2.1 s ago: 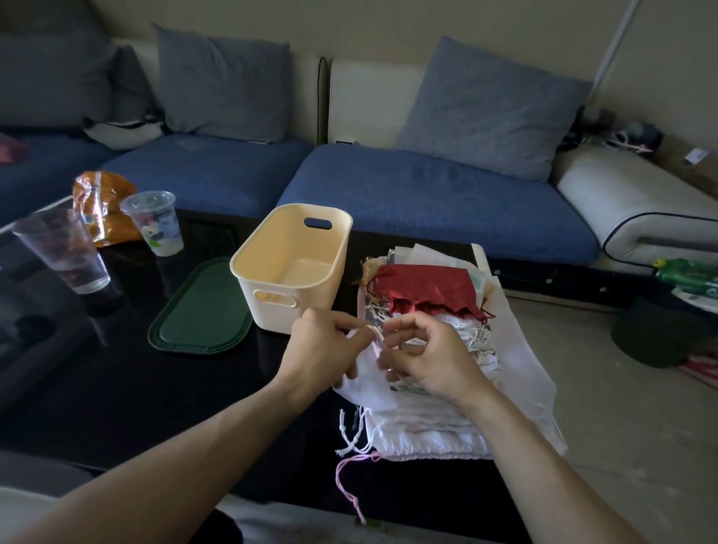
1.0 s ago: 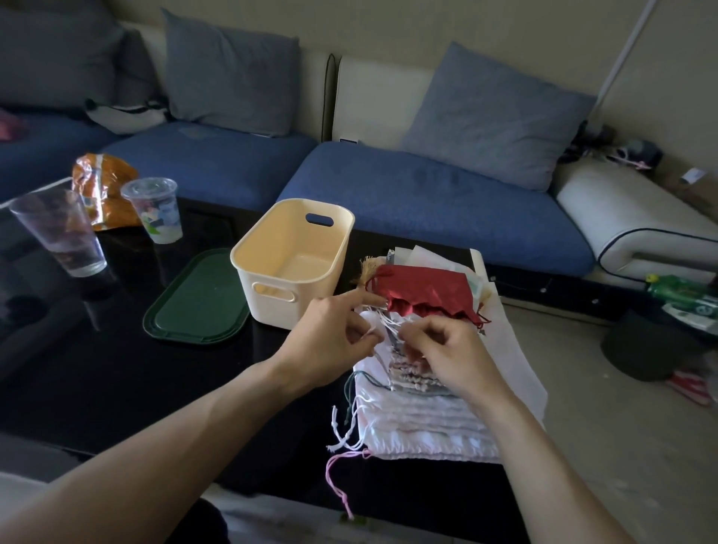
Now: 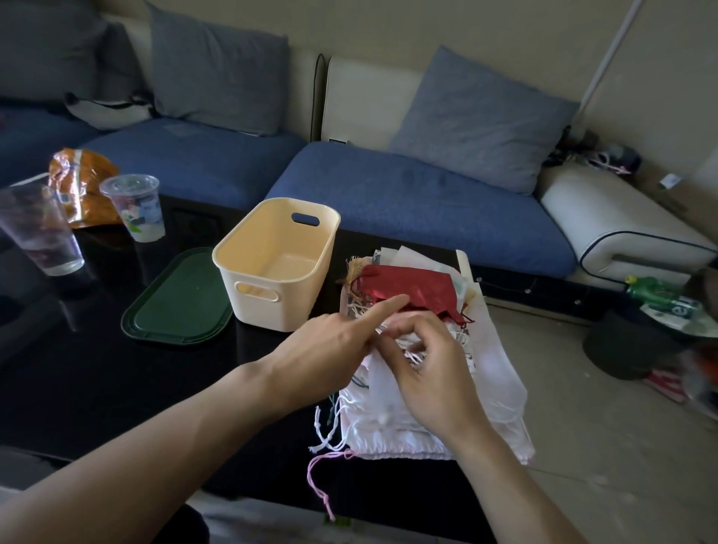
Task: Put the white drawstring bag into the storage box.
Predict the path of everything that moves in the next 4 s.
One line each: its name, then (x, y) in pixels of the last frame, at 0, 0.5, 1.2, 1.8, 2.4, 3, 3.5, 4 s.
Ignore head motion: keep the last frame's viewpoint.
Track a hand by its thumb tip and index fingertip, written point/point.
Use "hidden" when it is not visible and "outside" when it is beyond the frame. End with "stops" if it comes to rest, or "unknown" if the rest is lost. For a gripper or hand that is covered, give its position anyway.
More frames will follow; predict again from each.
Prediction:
small sheer white drawstring bag: (383, 387) (399, 378) (400, 392) (399, 393) (381, 377) (380, 381) (351, 399) (346, 409)
left hand: (362, 342)/(405, 288) (397, 333)/(408, 315) (392, 334)/(394, 323) (388, 342)/(377, 359) (381, 337)/(381, 352) (387, 333)/(371, 355) (381, 341)/(399, 349) (394, 352)/(390, 379)
right hand: (379, 335)/(382, 337) (406, 319)/(399, 321) (396, 337)/(392, 335) (389, 342)/(392, 328) (390, 348)/(385, 325) (404, 325)/(403, 328) (414, 320)/(412, 332) (429, 313)/(424, 330)

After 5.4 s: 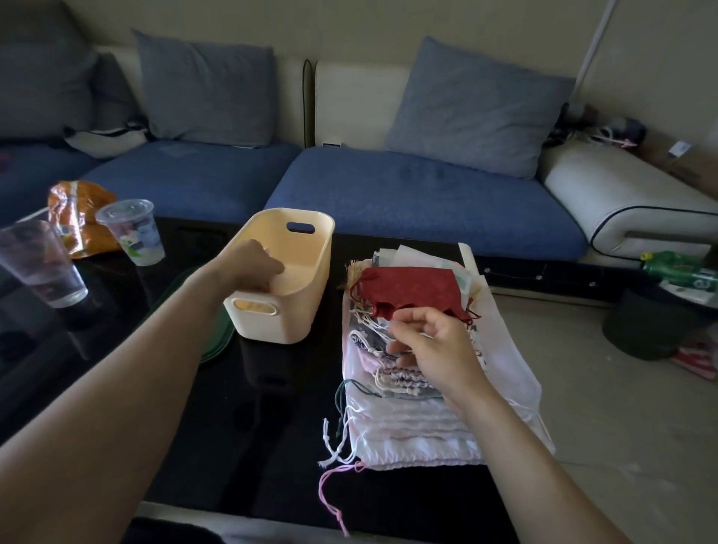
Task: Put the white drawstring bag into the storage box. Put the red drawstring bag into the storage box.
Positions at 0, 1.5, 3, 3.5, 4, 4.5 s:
red drawstring bag with gold tassels: (409, 290) (391, 317) (415, 334) (415, 323) (407, 315) (393, 307)
left hand: (277, 267)/(266, 268) (354, 317)/(346, 311) (351, 318)/(331, 341) (344, 313)/(329, 339) (323, 298)/(325, 308) (309, 281)/(320, 288)
right hand: (393, 324)/(393, 320) (434, 326)/(446, 327) (461, 333)/(467, 359) (493, 322)/(492, 332) (504, 321)/(514, 305) (501, 332)/(498, 332)

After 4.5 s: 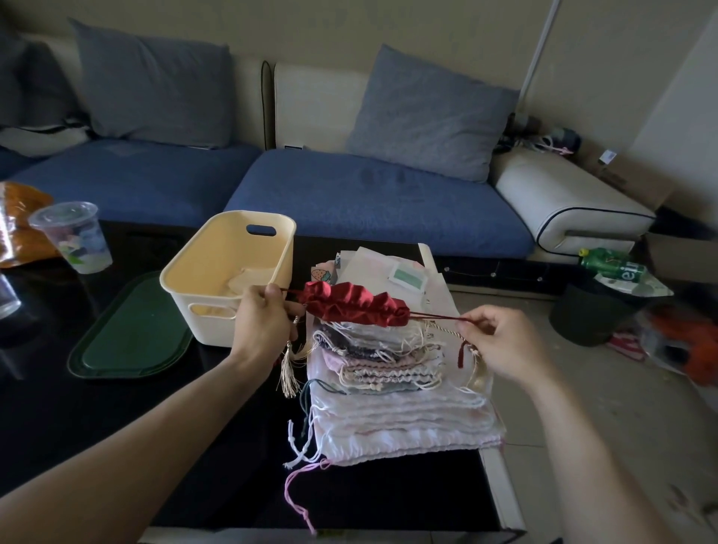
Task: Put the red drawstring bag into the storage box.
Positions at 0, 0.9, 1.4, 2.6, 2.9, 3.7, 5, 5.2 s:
red drawstring bag with gold tassels: (355, 305) (363, 331) (368, 323) (378, 347) (383, 336) (372, 351) (380, 413) (383, 407)
left hand: (269, 282)/(281, 290) (375, 370)/(367, 362) (371, 345)/(362, 321) (331, 316)/(330, 315) (305, 297)/(293, 323) (298, 283)/(294, 299) (354, 302)/(368, 293) (359, 324)/(360, 289)
right hand: (456, 325)/(453, 325) (417, 356)/(404, 351) (378, 376)/(385, 376) (448, 311)/(451, 338) (479, 295)/(495, 314) (451, 319)/(455, 328) (339, 398)/(341, 383) (339, 378)/(345, 390)

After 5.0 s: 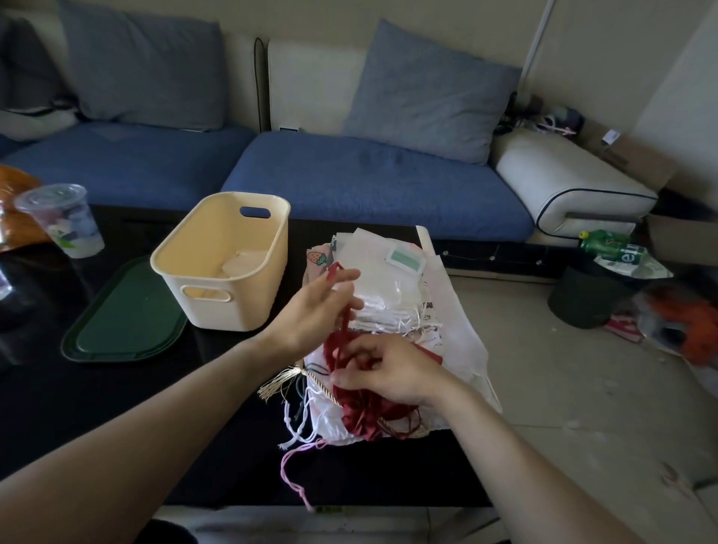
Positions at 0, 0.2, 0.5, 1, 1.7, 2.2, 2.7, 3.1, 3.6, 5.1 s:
red drawstring bag with gold tassels: (376, 393) (378, 387) (366, 378) (387, 364) (400, 371) (392, 360) (392, 372) (390, 385) (361, 379) (366, 380)
left hand: (349, 282)/(363, 273) (354, 305)/(355, 269) (364, 325)/(346, 337) (357, 344)/(342, 355) (394, 347)/(376, 355) (372, 342)/(370, 358) (388, 320)/(388, 321) (394, 326)/(401, 329) (355, 335)/(313, 347) (385, 363)/(363, 364)
right hand: (334, 378)/(336, 364) (334, 358)/(341, 371) (357, 333)/(353, 342) (425, 285)/(417, 294) (393, 369)/(418, 413) (416, 324)/(396, 348) (390, 342)/(381, 355) (388, 353)/(386, 370) (376, 333)/(366, 363) (382, 318)/(373, 334)

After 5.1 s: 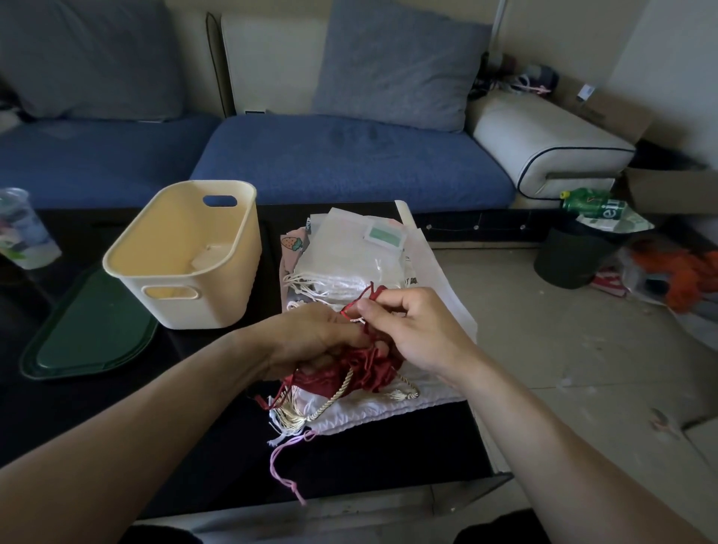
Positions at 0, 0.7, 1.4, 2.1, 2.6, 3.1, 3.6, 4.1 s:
red drawstring bag with gold tassels: (349, 366) (375, 342) (363, 334) (365, 337) (368, 333) (375, 327) (372, 318) (370, 325)
left hand: (368, 346)/(343, 350) (375, 317)/(387, 312) (359, 305)/(337, 309) (362, 307)/(341, 313) (361, 310)/(344, 315) (374, 308)/(371, 330) (374, 305)/(369, 317) (370, 318)/(371, 323)
right hand: (360, 299)/(352, 317) (373, 291)/(365, 305) (379, 299)/(374, 298) (372, 312)/(375, 305) (369, 324)/(371, 308) (395, 275)/(381, 301) (425, 256)/(436, 280) (436, 268)/(458, 246)

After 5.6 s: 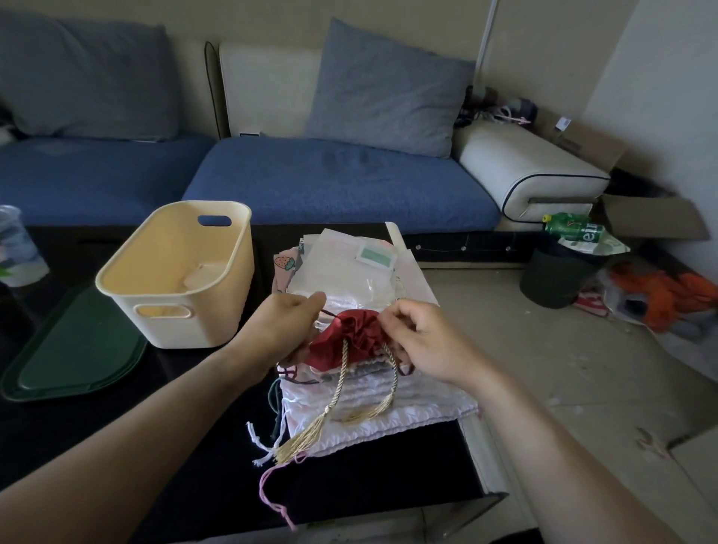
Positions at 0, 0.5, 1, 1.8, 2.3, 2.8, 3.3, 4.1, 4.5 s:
red drawstring bag with gold tassels: (349, 339) (342, 348) (355, 350) (355, 359) (357, 361) (348, 365) (353, 364) (363, 335) (355, 341)
left hand: (322, 295)/(309, 326) (323, 299)/(323, 322) (349, 327)/(350, 346) (356, 327)/(341, 349) (362, 322)/(347, 353) (359, 329)/(344, 354) (346, 339)/(356, 340) (351, 298)/(359, 314) (351, 306)/(352, 322)
right hand: (378, 313)/(384, 338) (335, 377)/(345, 366) (363, 357)/(391, 366) (363, 345)/(372, 335) (361, 345)/(364, 345) (355, 351)/(365, 355) (358, 323)/(361, 328) (369, 310)/(377, 311) (359, 341)/(354, 331)

